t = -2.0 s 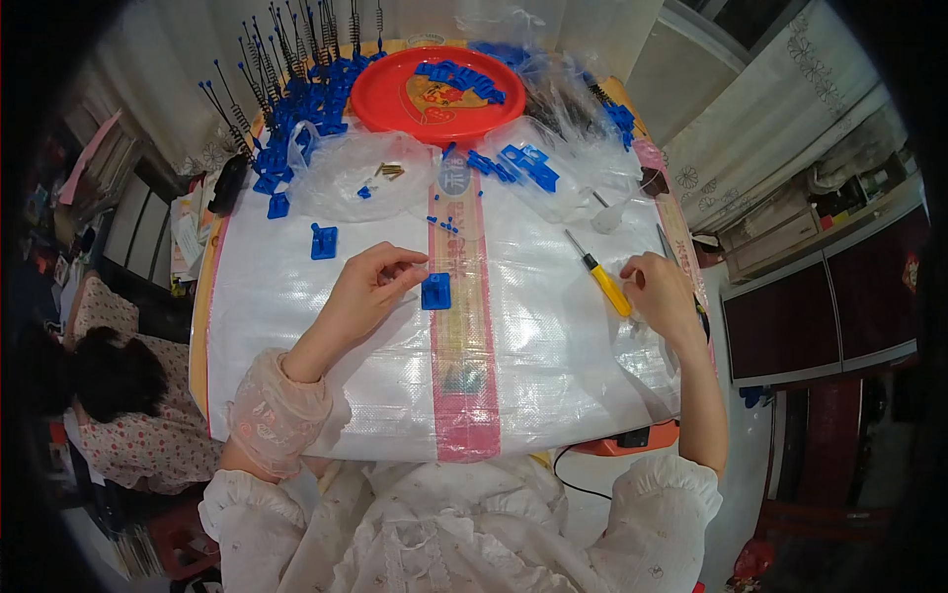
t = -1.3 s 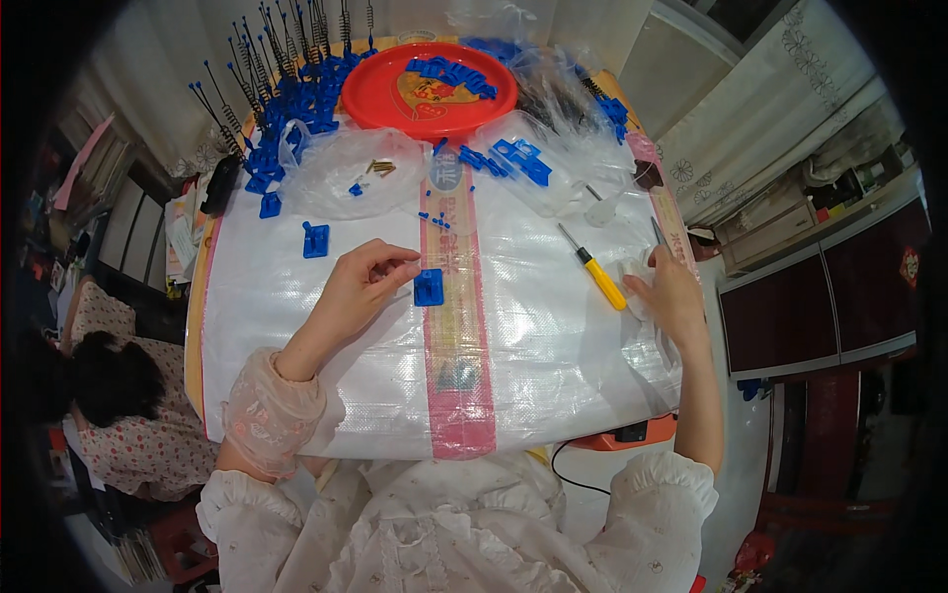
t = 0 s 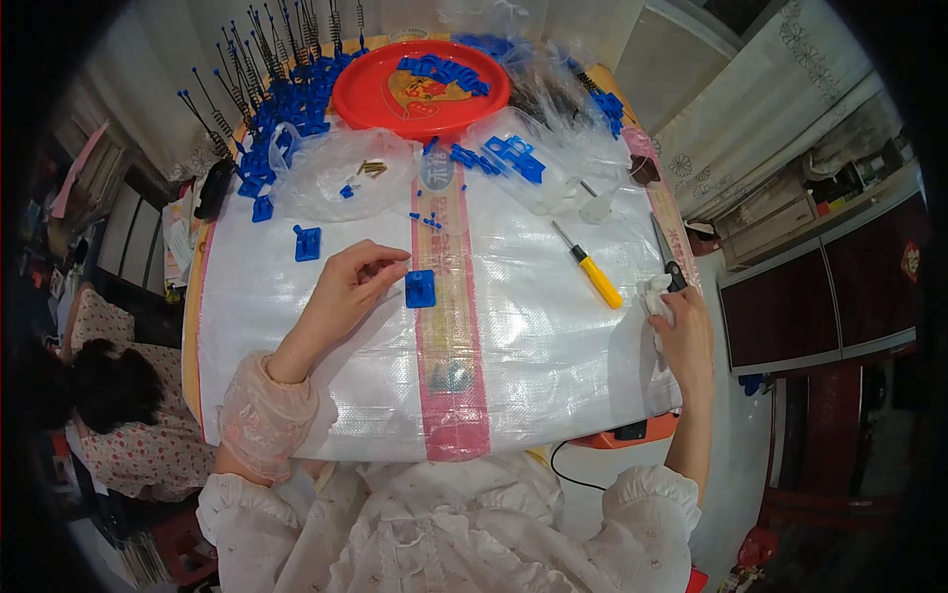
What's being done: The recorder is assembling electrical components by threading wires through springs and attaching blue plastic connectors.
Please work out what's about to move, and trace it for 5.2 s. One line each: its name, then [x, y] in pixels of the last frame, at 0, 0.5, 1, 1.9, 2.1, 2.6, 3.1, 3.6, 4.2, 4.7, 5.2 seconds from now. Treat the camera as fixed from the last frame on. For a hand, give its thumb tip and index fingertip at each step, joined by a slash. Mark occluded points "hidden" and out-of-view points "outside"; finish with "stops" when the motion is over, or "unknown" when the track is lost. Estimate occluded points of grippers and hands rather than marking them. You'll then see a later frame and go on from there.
left hand: [401, 269]/[405, 257] [535, 411]/[560, 388] [643, 337]/[653, 313] [645, 318]/[656, 300] [642, 320]/[649, 311] [567, 425]/[579, 411] [460, 341]/[472, 329] [425, 301]/[429, 291] [420, 300]/[430, 290] [435, 309]/[443, 299] [539, 194]/[547, 186]
right hand: [661, 319]/[669, 297] [649, 315]/[663, 291] [674, 321]/[680, 294] [679, 318]/[685, 305] [672, 320]/[678, 305] [683, 277]/[686, 266] [615, 204]/[615, 198] [609, 202]/[612, 197] [615, 195]/[620, 196] [618, 201]/[617, 200] [613, 198]/[604, 191]

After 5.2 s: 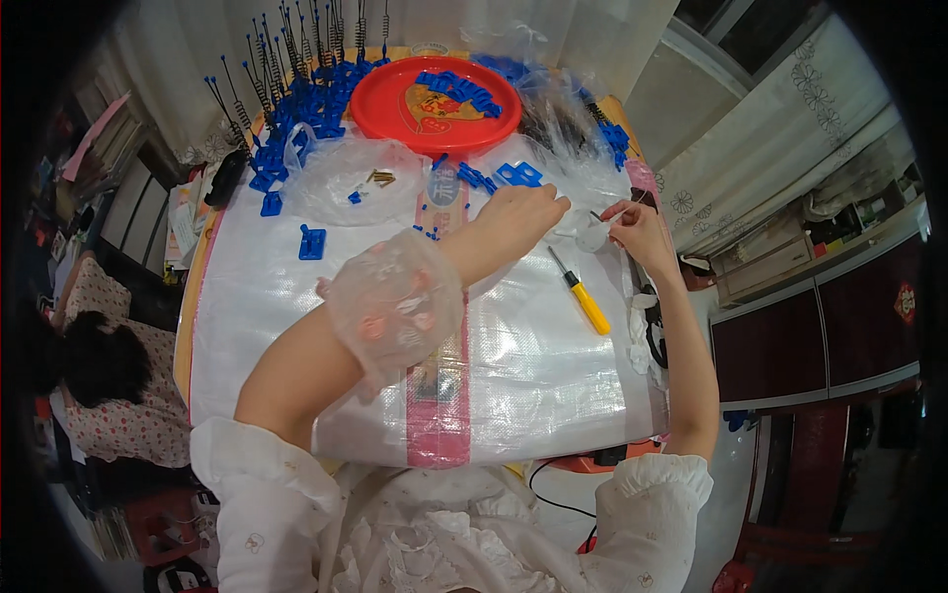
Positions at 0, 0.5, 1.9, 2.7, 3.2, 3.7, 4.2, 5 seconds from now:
left hand: [543, 220]/[551, 213] [520, 213]/[526, 209] [427, 396]/[453, 370] [426, 397]/[447, 374] [434, 379]/[447, 360] [607, 182]/[619, 156] [590, 161]/[590, 161] [587, 163]/[585, 165]
right hand: [614, 229]/[606, 223] [642, 228]/[641, 223] [653, 166]/[662, 167] [642, 173]/[645, 169] [633, 166]/[637, 164] [625, 163]/[628, 159] [635, 168]/[638, 158] [645, 164]/[649, 160]

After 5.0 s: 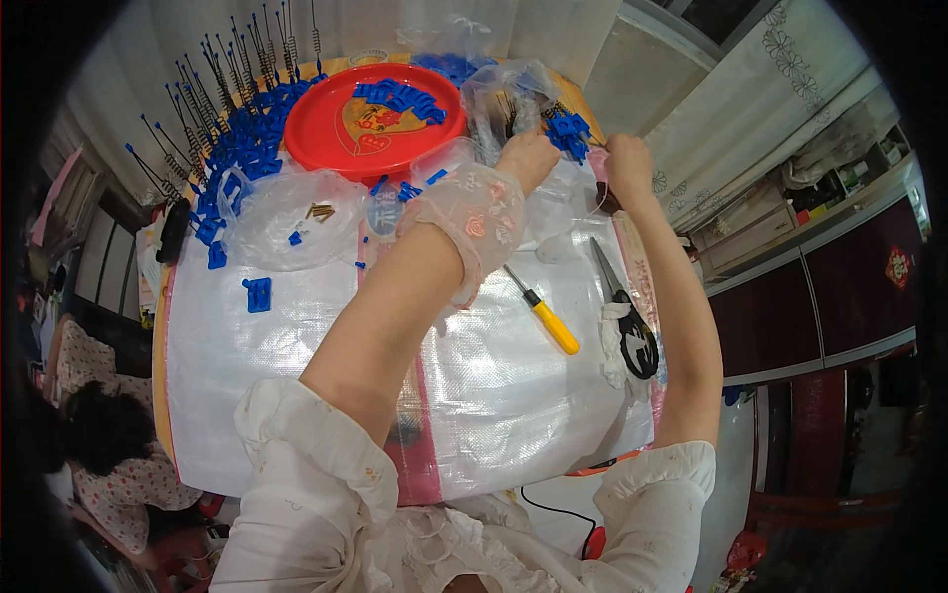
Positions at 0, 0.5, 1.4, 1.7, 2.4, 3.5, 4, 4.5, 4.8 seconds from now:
clear plastic bag of black springs: [510, 108] [515, 107] [528, 128] [516, 124] [505, 117] [496, 117] [487, 129] stops
black coiled spring wire: hidden hidden hidden hidden hidden hidden [712, 149] [455, 257] [446, 259]
left hand: [542, 160]/[540, 162] [541, 155]/[543, 154] [517, 130]/[541, 112] [477, 139]/[488, 137] [415, 185]/[421, 172] [289, 391]/[294, 374] [252, 398]/[256, 379] [360, 356]/[356, 318] [374, 368]/[370, 331]
right hand: [606, 152]/[610, 148] [578, 178]/[576, 178] [560, 136]/[553, 125] [546, 158]/[545, 155] [534, 149]/[540, 143] [539, 117]/[545, 128] [715, 190]/[708, 196] [453, 312]/[455, 321] [442, 318]/[441, 325]

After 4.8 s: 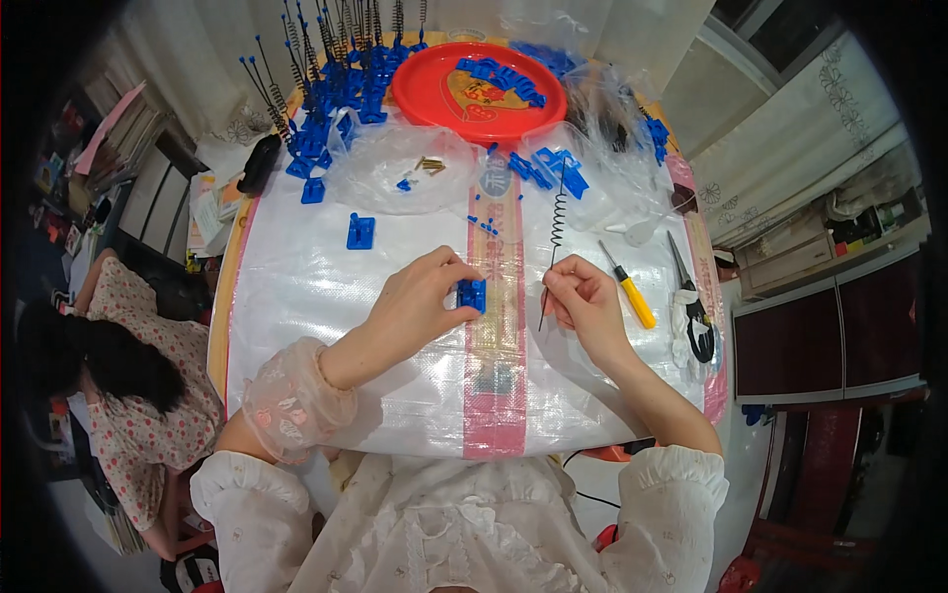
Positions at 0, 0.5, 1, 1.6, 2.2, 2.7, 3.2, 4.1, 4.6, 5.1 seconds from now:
black coiled spring wire: [558, 222] [547, 245] [510, 287] [410, 195] [364, 180] [378, 186] [424, 209] [417, 204] [414, 202] [398, 209]
small translucent glue bottle: [638, 233] [638, 233] [638, 233] [638, 233] [638, 233] [638, 233] [638, 233] [638, 233] [646, 244] [653, 250]
tiny blue plastic cap: hidden hidden hidden hidden [497, 233] [487, 228] [537, 296] [538, 287] stops
left hand: [472, 316]/[474, 280] [520, 285]/[525, 255] [525, 311]/[523, 287] [438, 205]/[430, 200] [390, 181]/[382, 177] [402, 189]/[395, 183] [446, 217]/[444, 212] unknown
right hand: [548, 276]/[545, 282] [543, 301]/[544, 303] [531, 336]/[540, 334] [709, 237]/[713, 234] [505, 237]/[510, 226] [497, 235]/[502, 230] [543, 302]/[547, 294] [637, 244]/[653, 230] [647, 233]/[649, 232] [659, 241]/[649, 243]

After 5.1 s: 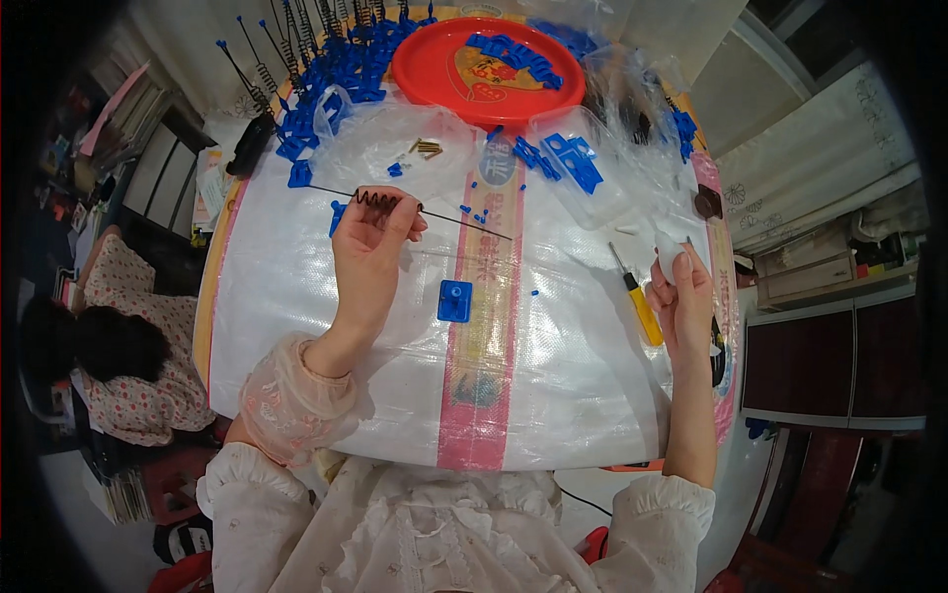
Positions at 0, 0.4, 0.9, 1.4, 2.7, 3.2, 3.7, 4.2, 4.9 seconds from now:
black coiled spring wire: [379, 200] [389, 202] [405, 214] [406, 214] [412, 217] stops
left hand: [409, 202]/[407, 200] [418, 207]/[417, 201] [432, 221]/[433, 215] [434, 220]/[435, 218] [442, 225]/[438, 218] stops
right hand: [677, 251]/[666, 251] [680, 250]/[673, 267] [680, 249]/[674, 262] [682, 254]/[676, 266] stops

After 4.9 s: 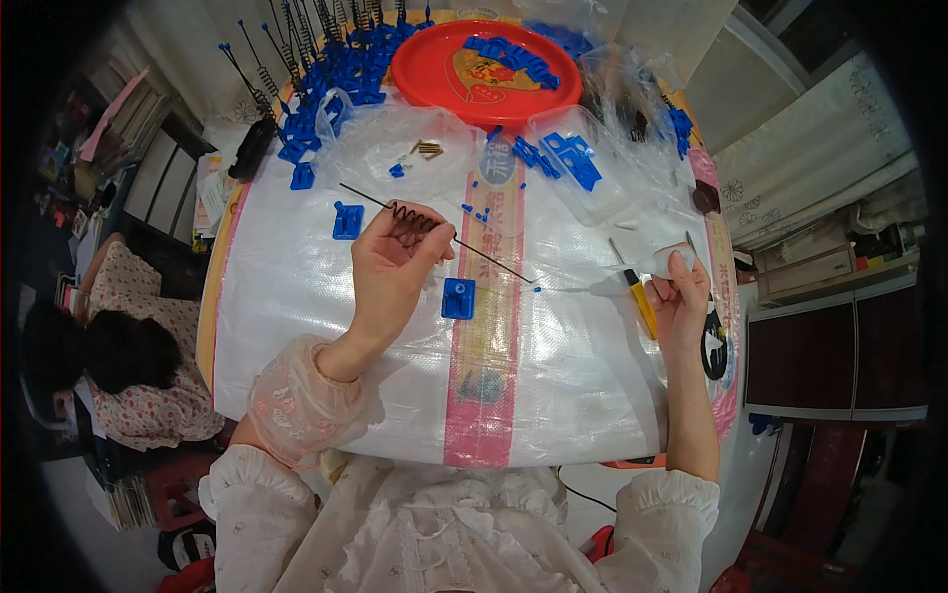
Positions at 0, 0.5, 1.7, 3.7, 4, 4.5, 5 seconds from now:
black coiled spring wire: [415, 219] [414, 219] [413, 212] [577, 169] [584, 171] [596, 181] [610, 206]
small translucent glue bottle: [671, 259] [671, 260] [682, 256] [659, 239] [660, 239] [660, 239] hidden
left hand: [445, 229]/[441, 221] [443, 228]/[442, 220] [447, 227]/[440, 213] [586, 204]/[564, 184] [596, 205]/[566, 184] [602, 217]/[578, 192] [617, 240]/[588, 212]
right hand: [677, 250]/[671, 266] [675, 251]/[670, 267] [709, 244]/[690, 234] [644, 243]/[664, 229] [652, 245]/[681, 223] [656, 267]/[659, 267] [586, 261]/[591, 254]

